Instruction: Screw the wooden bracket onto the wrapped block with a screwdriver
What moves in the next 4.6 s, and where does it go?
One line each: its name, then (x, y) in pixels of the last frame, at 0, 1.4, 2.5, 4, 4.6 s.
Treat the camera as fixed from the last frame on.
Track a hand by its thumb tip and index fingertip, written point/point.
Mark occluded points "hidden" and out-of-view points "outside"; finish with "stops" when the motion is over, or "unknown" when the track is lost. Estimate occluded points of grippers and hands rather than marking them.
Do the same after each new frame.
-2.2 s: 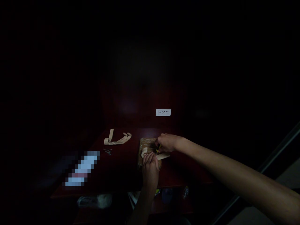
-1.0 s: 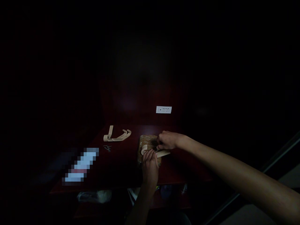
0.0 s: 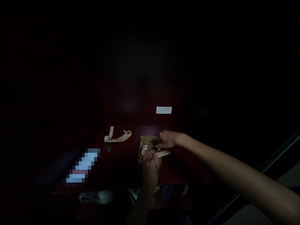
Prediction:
right hand: (158, 149)/(163, 147) (162, 148)/(157, 144) (160, 146)/(160, 144) (162, 151)/(161, 145) (158, 148)/(161, 146)

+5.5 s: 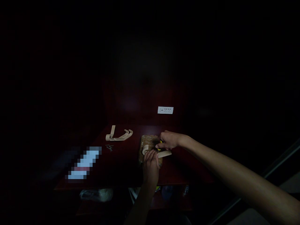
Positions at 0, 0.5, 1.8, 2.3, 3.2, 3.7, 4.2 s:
left hand: (157, 155)/(159, 152) (157, 155)/(158, 152) (156, 155)/(158, 152) (156, 155)/(158, 152) (157, 155)/(158, 152) (157, 157)/(157, 152) (161, 167)/(159, 157)
right hand: (156, 148)/(163, 149) (161, 148)/(160, 145) (157, 148)/(166, 148) (160, 148)/(161, 145) (158, 147)/(166, 147) (162, 147)/(161, 143) (159, 146)/(163, 146)

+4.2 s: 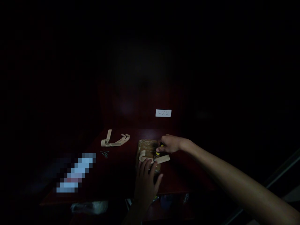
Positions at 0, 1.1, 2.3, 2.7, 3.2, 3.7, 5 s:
right hand: (157, 152)/(161, 151) (159, 154)/(158, 148) (154, 150)/(160, 150) (159, 151)/(156, 146) (157, 150)/(163, 151) (157, 151)/(157, 149) (160, 151)/(157, 149)

